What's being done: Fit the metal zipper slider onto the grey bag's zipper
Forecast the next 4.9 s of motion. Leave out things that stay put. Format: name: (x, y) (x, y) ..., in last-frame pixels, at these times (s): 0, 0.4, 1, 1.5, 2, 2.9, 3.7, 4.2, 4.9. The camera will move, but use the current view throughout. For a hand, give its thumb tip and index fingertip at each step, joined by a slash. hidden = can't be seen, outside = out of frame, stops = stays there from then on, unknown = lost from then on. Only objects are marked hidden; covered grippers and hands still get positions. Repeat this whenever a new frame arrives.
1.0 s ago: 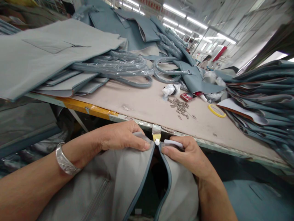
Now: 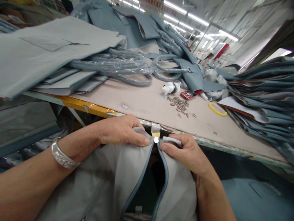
grey bag with blue zipper: (129, 179) (130, 177) (131, 176) (127, 180) (127, 180) (127, 180) (126, 180) (127, 181) (121, 183)
left hand: (151, 145)/(139, 148) (154, 142)/(140, 146) (155, 140)/(140, 144) (147, 139)/(147, 138) (145, 141)/(147, 137) (135, 128)/(136, 133) (138, 134)/(135, 138) (140, 142)/(144, 145) (149, 147)/(142, 149)
right hand: (159, 145)/(174, 154) (158, 143)/(172, 153) (160, 140)/(172, 153) (160, 140)/(169, 153) (160, 140)/(168, 152) stops

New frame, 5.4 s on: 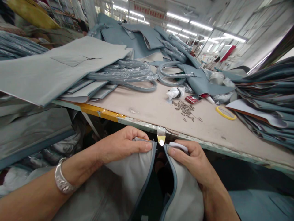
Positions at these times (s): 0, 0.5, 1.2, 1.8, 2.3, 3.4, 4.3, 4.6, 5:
grey bag with blue zipper: (131, 185) (136, 181) (137, 181) (139, 179) (140, 179) (138, 181) (138, 179) (139, 179) (140, 177)
left hand: (155, 148)/(146, 155) (157, 148)/(152, 150) (160, 147)/(154, 149) (160, 144)/(155, 147) (162, 142)/(155, 145) (160, 144)/(152, 149) (160, 144)/(152, 149) (160, 144)/(153, 148) (162, 140)/(155, 144)
right hand: (166, 149)/(177, 160) (166, 152)/(178, 160) (165, 149)/(177, 157) (164, 145)/(176, 156) (165, 142)/(176, 154) (168, 147)/(178, 157) (164, 145)/(173, 154) (164, 145)/(172, 154) (165, 140)/(169, 151)

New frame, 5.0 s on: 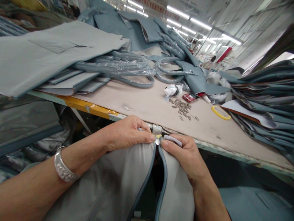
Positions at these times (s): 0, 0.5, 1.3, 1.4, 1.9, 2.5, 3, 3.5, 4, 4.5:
left hand: (158, 140)/(150, 144) (157, 139)/(150, 145) (157, 143)/(144, 149) (156, 145)/(144, 151) (155, 147)/(143, 152) (156, 145)/(143, 150) (157, 144)/(144, 150) (157, 144)/(146, 150) (157, 151)/(151, 153) (154, 151)/(149, 154)
right hand: (160, 140)/(165, 151) (161, 141)/(165, 152) (158, 153)/(167, 156) (159, 154)/(169, 157) (159, 154)/(173, 157) (160, 154)/(173, 158) (159, 153)/(170, 156) (159, 147)/(169, 156) (158, 148)/(167, 156) (159, 152)/(170, 158)

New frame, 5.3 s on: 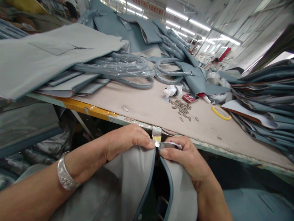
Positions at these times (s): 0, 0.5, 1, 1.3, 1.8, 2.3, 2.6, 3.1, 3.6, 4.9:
left hand: (155, 148)/(149, 151) (154, 149)/(146, 152) (155, 149)/(148, 152) (156, 148)/(150, 151) (157, 146)/(151, 149) (158, 143)/(151, 144) (156, 144)/(148, 146) (152, 152)/(147, 154) (152, 151)/(148, 153) (153, 142)/(148, 146)
right hand: (158, 152)/(168, 157) (158, 153)/(166, 158) (158, 154)/(168, 159) (157, 149)/(167, 156) (158, 148)/(165, 154) (158, 145)/(162, 149) (158, 145)/(164, 153) (160, 155)/(168, 159) (158, 153)/(167, 157) (163, 146)/(166, 155)

